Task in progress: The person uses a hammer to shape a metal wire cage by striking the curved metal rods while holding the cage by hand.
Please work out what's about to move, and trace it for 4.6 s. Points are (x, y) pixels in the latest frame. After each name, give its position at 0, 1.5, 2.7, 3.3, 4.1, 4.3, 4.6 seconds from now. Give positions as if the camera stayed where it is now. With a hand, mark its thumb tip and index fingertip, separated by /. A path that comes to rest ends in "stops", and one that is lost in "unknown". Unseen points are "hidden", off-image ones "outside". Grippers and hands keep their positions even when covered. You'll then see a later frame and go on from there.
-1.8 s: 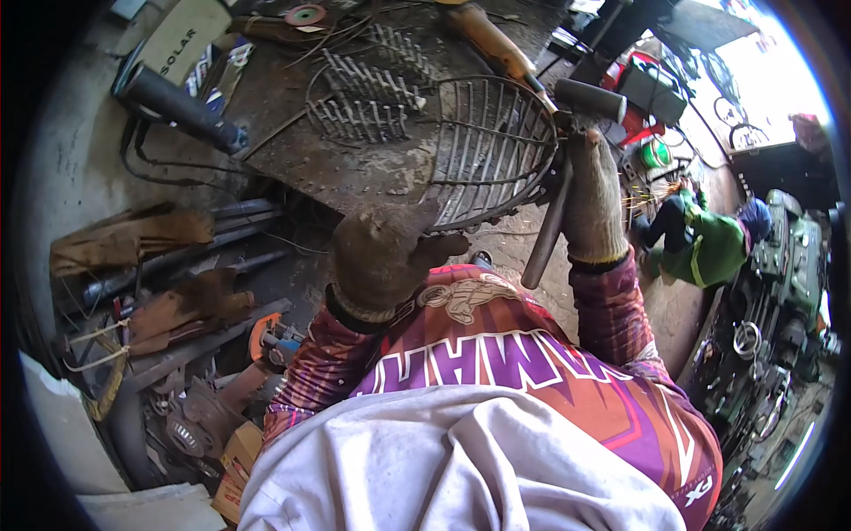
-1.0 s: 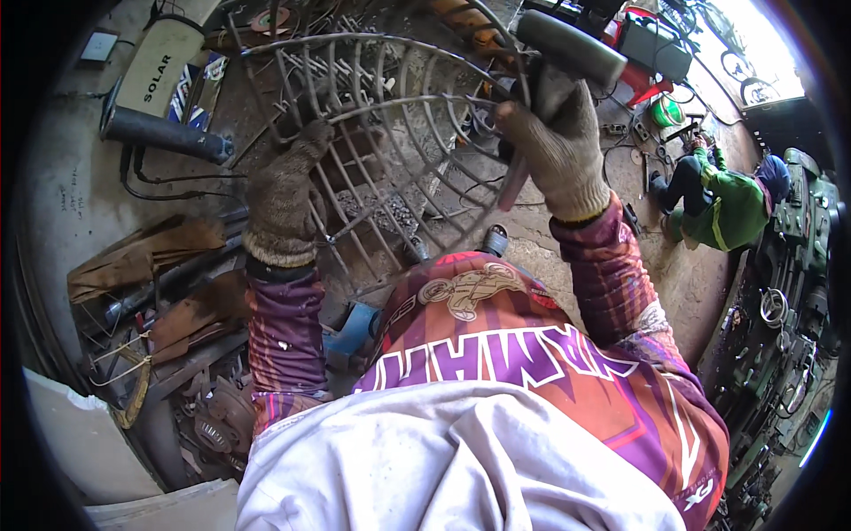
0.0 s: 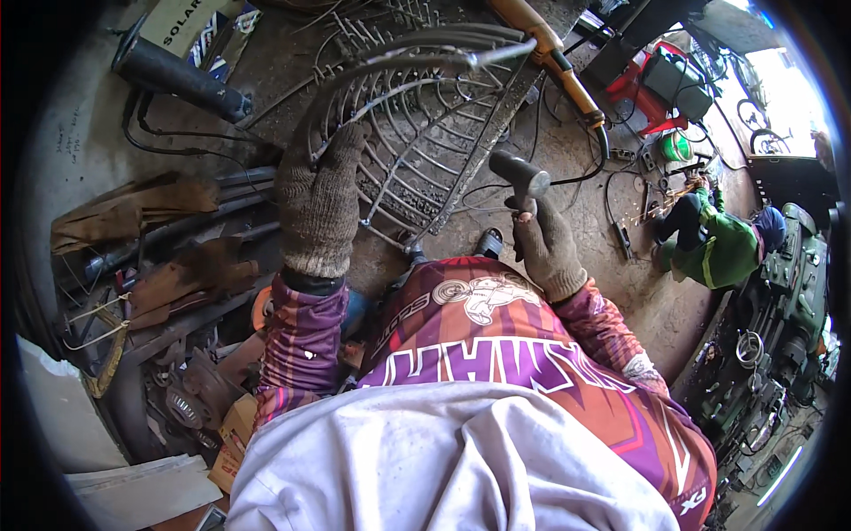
curved metal wire cage: (406, 122) (415, 126) (414, 124) (423, 124) (417, 111) (416, 101) (415, 103)
steel hammer with cylindrical head: (524, 189) (497, 178) (464, 168) (493, 172) (515, 205) (567, 237) (501, 194)
left hand: (354, 127)/(338, 91) (356, 131)/(332, 93) (359, 125)/(347, 104) (371, 119)/(357, 84) (355, 104)/(339, 66) (341, 96)/(328, 62) (340, 98)/(326, 55)
right hand: (521, 211)/(513, 201) (499, 206)/(497, 195) (475, 197)/(481, 186) (492, 199)/(495, 185) (499, 226)/(509, 192) (521, 234)/(512, 187) (497, 221)/(504, 189)

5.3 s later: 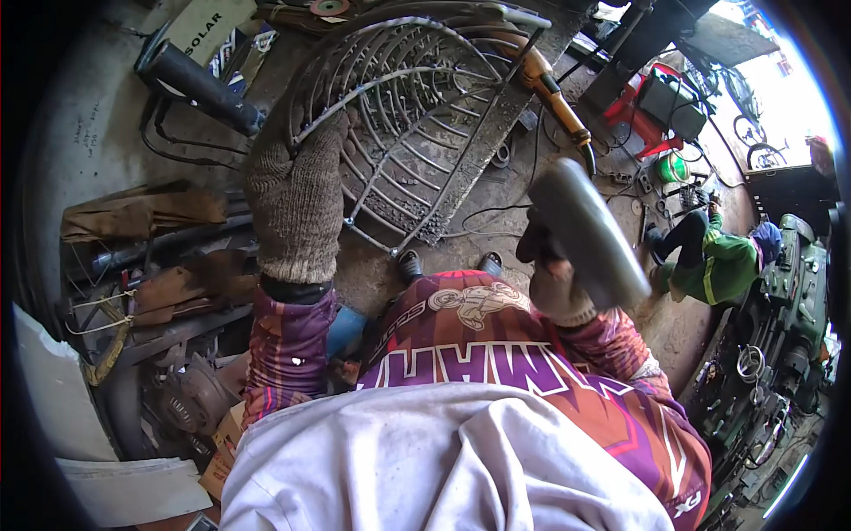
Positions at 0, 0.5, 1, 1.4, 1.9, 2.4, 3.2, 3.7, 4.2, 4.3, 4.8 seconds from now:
curved metal wire cage: (406, 113) (392, 113) (474, 127) (440, 137) (423, 155) (367, 168) (387, 177) (385, 175) (367, 174) (364, 179) (371, 184)
steel hammer with cylindrical head: (577, 239) (559, 178) (631, 78) (544, 33) (433, 55) (537, 95) (508, 241) (512, 267) (525, 252) (505, 241) (508, 235)
left hand: (335, 115)/(323, 78) (320, 115)/(308, 89) (434, 145)/(444, 133) (425, 146)/(429, 131) (414, 163)/(403, 109) (296, 170)/(324, 142) (396, 215)/(361, 180) (397, 215)/(372, 182) (329, 178)/(324, 157) (284, 182)/(303, 162) (326, 196)/(332, 173)
right hand: (516, 236)/(522, 195) (534, 208)/(530, 184) (621, 106)/(588, 79) (494, 128)/(513, 69) (419, 171)/(446, 82) (491, 166)/(504, 119) (525, 274)/(517, 237) (519, 295)/(520, 253) (516, 297)/(519, 249) (510, 286)/(513, 243) (512, 281)/(515, 237)

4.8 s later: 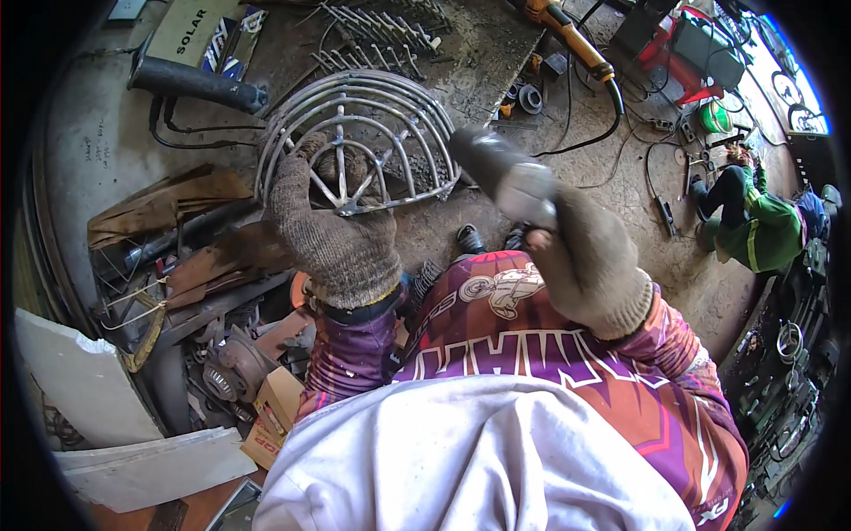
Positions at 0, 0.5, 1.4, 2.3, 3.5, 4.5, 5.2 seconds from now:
curved metal wire cage: (359, 143) (363, 134) (376, 120) (382, 115) (380, 124) (386, 97) (361, 81)
steel hammer with cylindrical head: (516, 186) (506, 194) (520, 185) (583, 158) (517, 198) (534, 175) (513, 162)
left hand: (310, 163)/(318, 138) (329, 165)/(322, 140) (341, 147)/(327, 120) (250, 151)/(268, 124) (387, 160)/(349, 136) (355, 119)/(343, 98) (318, 94)/(307, 83)
right hand: (523, 240)/(526, 188) (517, 242)/(524, 199) (535, 237)/(537, 201) (576, 199)/(572, 190) (532, 247)/(540, 206) (541, 227)/(546, 190) (531, 209)/(534, 174)

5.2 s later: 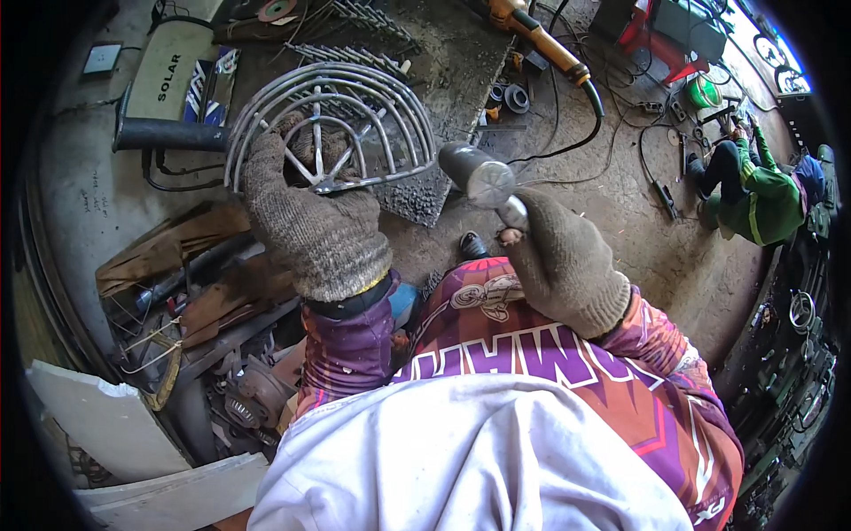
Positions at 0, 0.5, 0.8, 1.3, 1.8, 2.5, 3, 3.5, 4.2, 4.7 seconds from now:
curved metal wire cage: (330, 127) (333, 125) (321, 122) (329, 136) (322, 159) (337, 168) (335, 172) (329, 180) (341, 187) (355, 176)
steel hammer with cylindrical head: (491, 187) (516, 169) (495, 172) (505, 172) (480, 198) (540, 121) (540, 138) (534, 170) (533, 168) (466, 224)
left hand: (289, 150)/(279, 136) (310, 144)/(288, 130) (304, 145)/(288, 129) (225, 166)/(241, 147) (237, 181)/(253, 159) (230, 237)/(240, 206) (232, 236)/(238, 211) (227, 248)/(230, 227) (236, 242)/(242, 217) (277, 201)/(290, 179)
right hand: (513, 233)/(513, 196) (505, 228)/(510, 173) (506, 219)/(513, 191) (511, 220)/(515, 189) (494, 246)/(493, 204) (509, 171)/(509, 146) (503, 187)/(499, 164) (514, 229)/(497, 192) (499, 233)/(494, 198) (474, 270)/(477, 226)

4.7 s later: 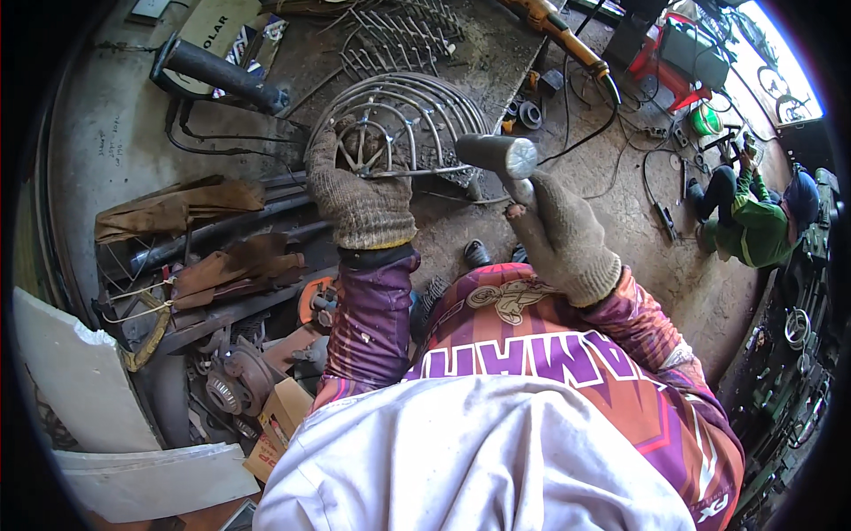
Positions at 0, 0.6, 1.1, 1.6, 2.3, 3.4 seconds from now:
curved metal wire cage: (402, 127) (406, 120) (379, 111) (376, 107) (396, 120) (385, 116)
steel hammer with cylindrical head: (509, 170) (574, 169) (507, 165) (515, 165) (571, 156) (520, 151)
left hand: (322, 138)/(337, 122) (340, 121)/(352, 104) (328, 120)/(330, 106) (318, 115)/(325, 103) (317, 135)/(332, 119) (311, 141)/(326, 124)
right hand: (515, 213)/(518, 175) (548, 217)/(558, 159) (515, 205)/(520, 165) (517, 199)/(523, 166) (516, 196)/(524, 163) (523, 196)/(535, 170)

